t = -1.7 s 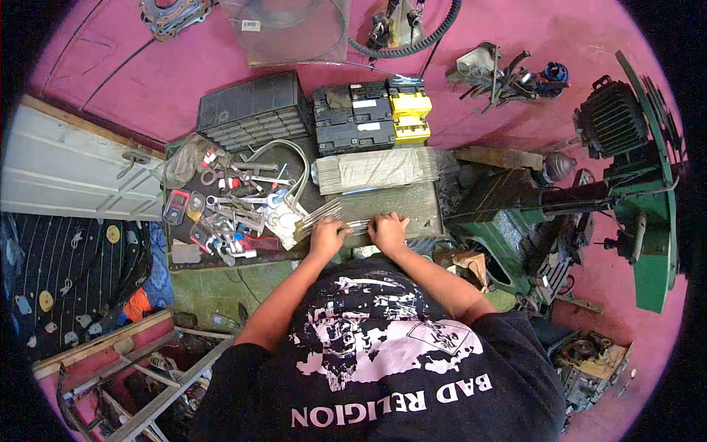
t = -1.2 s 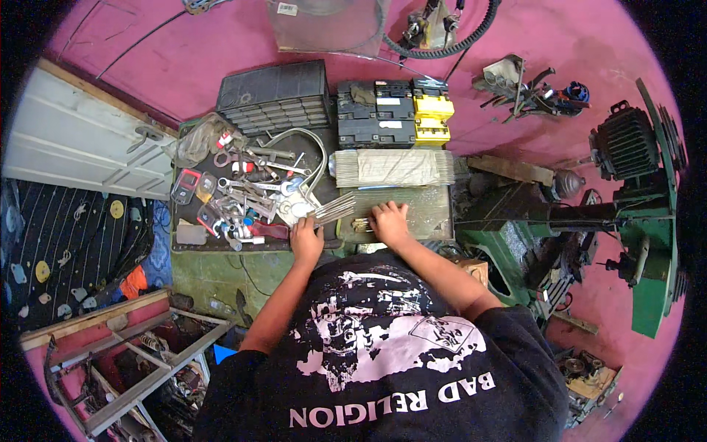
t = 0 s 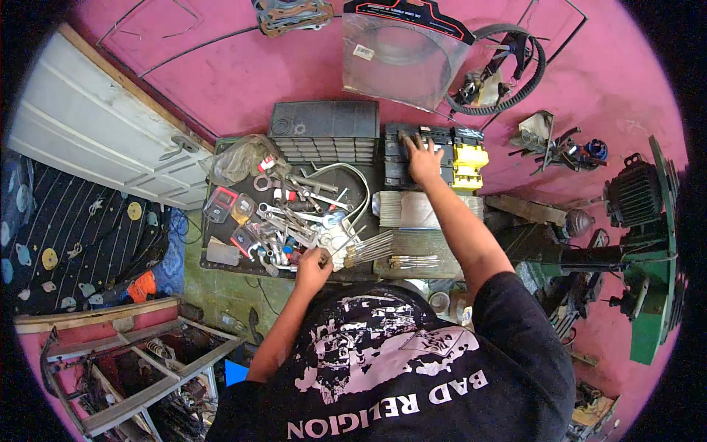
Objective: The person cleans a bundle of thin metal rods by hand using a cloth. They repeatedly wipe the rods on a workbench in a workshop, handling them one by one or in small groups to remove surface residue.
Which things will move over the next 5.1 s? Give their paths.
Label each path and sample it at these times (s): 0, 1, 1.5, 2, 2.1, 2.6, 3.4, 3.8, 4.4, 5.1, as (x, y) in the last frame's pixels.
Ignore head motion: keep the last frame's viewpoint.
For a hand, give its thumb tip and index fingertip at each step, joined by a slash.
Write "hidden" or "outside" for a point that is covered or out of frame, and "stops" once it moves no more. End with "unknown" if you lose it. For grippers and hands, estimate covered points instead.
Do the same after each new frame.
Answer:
small brown cloth: (407, 139) (360, 265) (355, 266) (351, 268) (352, 269) (352, 264) (367, 274) (363, 272) (414, 188) (400, 175)
thin metal rod: (344, 243) (369, 249) (360, 258) (356, 261) (356, 262) (349, 262) (345, 269) (336, 268) (343, 263) (393, 261)
left hand: (330, 261)/(327, 258) (350, 263)/(348, 258) (346, 266)/(344, 262) (340, 268)/(338, 266) (336, 267)/(334, 264) (334, 262)/(332, 260) (326, 267)/(324, 265) (313, 264)/(312, 261) (323, 268)/(319, 265) (377, 268)/(371, 265)
right hand: (416, 157)/(407, 135) (361, 266)/(360, 262) (358, 272)/(354, 268) (349, 275)/(346, 269) (352, 273)/(349, 267) (354, 269)/(352, 266) (368, 273)/(368, 272) (366, 270)/(363, 269) (412, 192)/(415, 186) (415, 262)/(420, 265)

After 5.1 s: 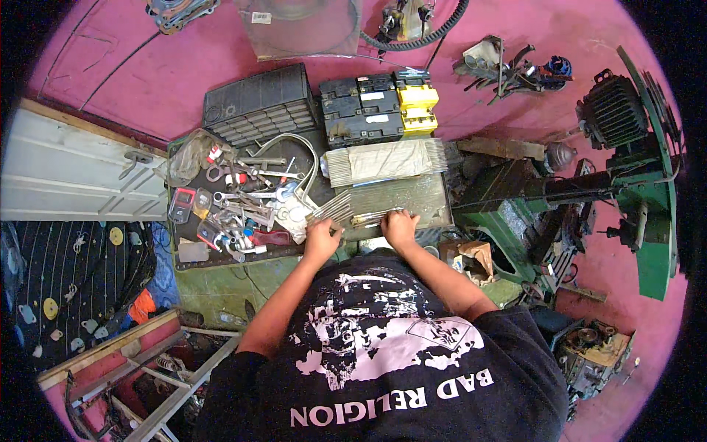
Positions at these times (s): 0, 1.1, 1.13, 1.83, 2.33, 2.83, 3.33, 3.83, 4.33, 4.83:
small brown cloth: (341, 129) (341, 129) (341, 129) (337, 130) (305, 229) (309, 229) (326, 224) (338, 226) (340, 190) (341, 117)
thin metal rod: hidden (330, 213) (328, 213) (301, 204) (302, 215) (300, 226) (307, 223) (316, 223) (308, 211) (354, 221)
left hand: (343, 232)/(335, 231) (317, 230)/(310, 224) (317, 230)/(311, 225) (285, 226)/(282, 222) (289, 224)/(285, 220) (283, 226)/(282, 224) (291, 223)/(291, 221) (297, 223)/(296, 221) (284, 225)/(283, 222) (331, 227)/(328, 224)
right hand: (384, 219)/(390, 221) (348, 210)/(345, 208) (347, 210)/(344, 207) (348, 141)/(338, 131) (308, 225)/(295, 220) (313, 232)/(316, 228) (325, 228)/(329, 223) (335, 228)/(339, 223) (341, 193)/(343, 190) (386, 193)/(391, 191)

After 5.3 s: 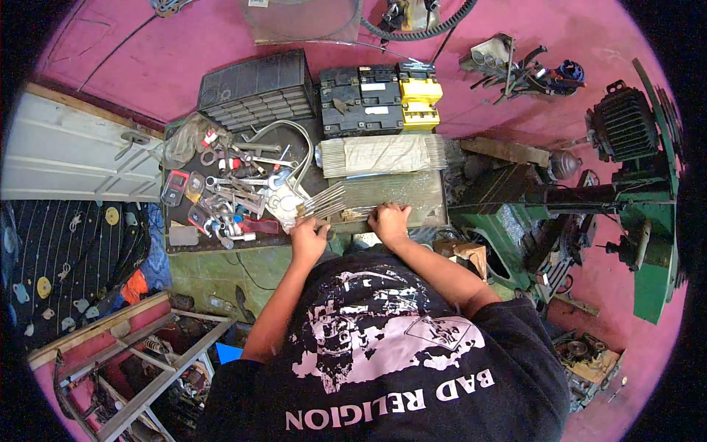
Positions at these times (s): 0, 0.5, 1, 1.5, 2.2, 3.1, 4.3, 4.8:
left hand: (327, 226)/(323, 224) (330, 215)/(326, 214) (347, 217)/(339, 215) (328, 219)/(324, 213) (370, 229)/(370, 207) (368, 224)/(367, 201) (362, 216)/(360, 199) (308, 221)/(299, 217)
right hand: (373, 214)/(379, 215) (374, 215)/(379, 215) (369, 219)/(371, 210) (371, 223)/(369, 208) (366, 231)/(366, 207) (360, 226)/(364, 202) (362, 219)/(362, 202) (373, 216)/(367, 210)

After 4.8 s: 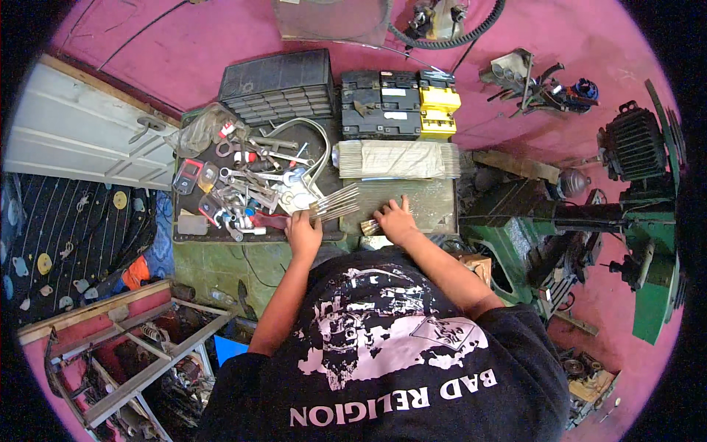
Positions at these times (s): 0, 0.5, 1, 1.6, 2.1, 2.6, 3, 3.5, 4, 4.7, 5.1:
small brown cloth: (360, 109) (360, 109) (360, 109) (360, 109) (366, 111) (296, 214) (285, 218) (266, 225) (271, 221) (300, 224) (284, 210)
thin metal rod: hidden hidden hidden (340, 211) (295, 186) (299, 197) (275, 214) (265, 224) (270, 216) (276, 213) (275, 206)
left hand: (320, 221)/(311, 215) (322, 224)/(319, 221) (323, 233)/(318, 228) (323, 223)/(320, 219) (286, 206)/(284, 204) (286, 206)/(283, 201) (261, 210)/(259, 208) (258, 224)/(256, 223) (261, 215)/(258, 213) (254, 203)/(252, 202) (261, 207)/(258, 206)
right hand: (384, 220)/(378, 214) (356, 212)/(353, 208) (351, 216)/(349, 212) (364, 207)/(364, 202) (376, 118)/(365, 106) (300, 209)/(295, 202) (285, 221)/(287, 220) (268, 226)/(273, 224) (285, 231)/(272, 214) (304, 228)/(309, 217) (286, 210)/(288, 205)

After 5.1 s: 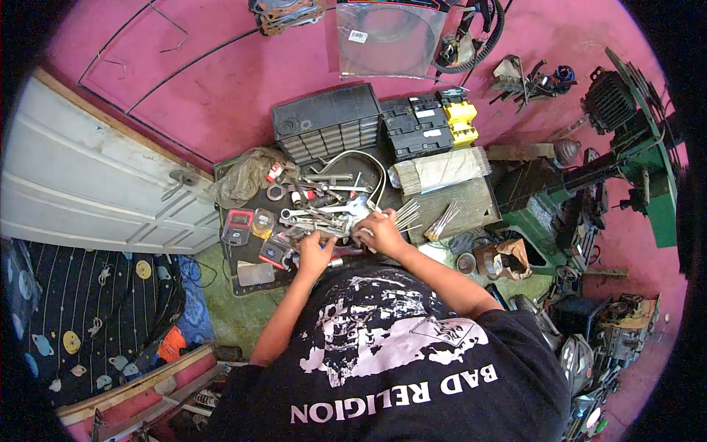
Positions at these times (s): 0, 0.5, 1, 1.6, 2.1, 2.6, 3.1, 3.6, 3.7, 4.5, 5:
small brown cloth: (361, 235) (377, 237) (415, 144) stops
thin metal rod: (348, 235) (353, 235) (318, 235) (413, 240) (418, 241) hidden hidden hidden hidden hidden hidden
left hand: (335, 238)/(331, 238) (335, 236)/(333, 236) (296, 251)/(296, 250) (402, 249)/(397, 249) (410, 246)/(405, 246) (424, 238)/(418, 238) (429, 243)/(418, 233) (440, 228)/(427, 212) (443, 228)/(433, 211) (439, 230)/(434, 219) (425, 234)/(417, 228)
right hand: (358, 237)/(359, 232) (376, 239)/(376, 238) (414, 146)/(411, 138) (445, 228)/(447, 225) (435, 222)/(439, 221) (434, 224)/(437, 223) (438, 218)/(428, 215) (437, 226)/(435, 207) (436, 229)/(435, 209) (435, 232)/(432, 210) (441, 226)/(437, 214)

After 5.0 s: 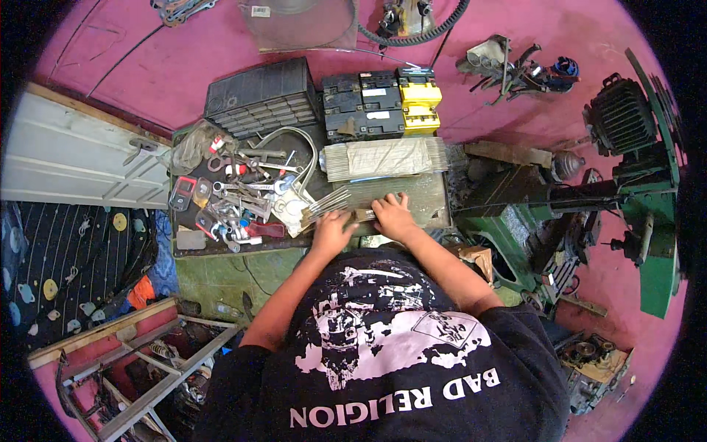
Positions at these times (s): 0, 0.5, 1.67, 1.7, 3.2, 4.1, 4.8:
small brown cloth: (348, 126) (348, 126) (281, 220) (280, 221) (251, 233) (294, 227) (347, 129)
thin metal rod: hidden hidden (272, 213) (272, 214) (254, 228) (245, 219) (325, 215)
left hand: (355, 226)/(349, 217) (313, 234)/(309, 230) (266, 216)/(262, 216) (266, 217)/(263, 216) (248, 222)/(249, 221) (219, 203)/(220, 204) (303, 226)/(300, 225)
right hand: (378, 220)/(376, 206) (354, 217)/(350, 212) (286, 228)/(273, 219) (287, 228)/(275, 219) (255, 233)/(256, 227) (296, 225)/(297, 218) (377, 187)/(382, 181)

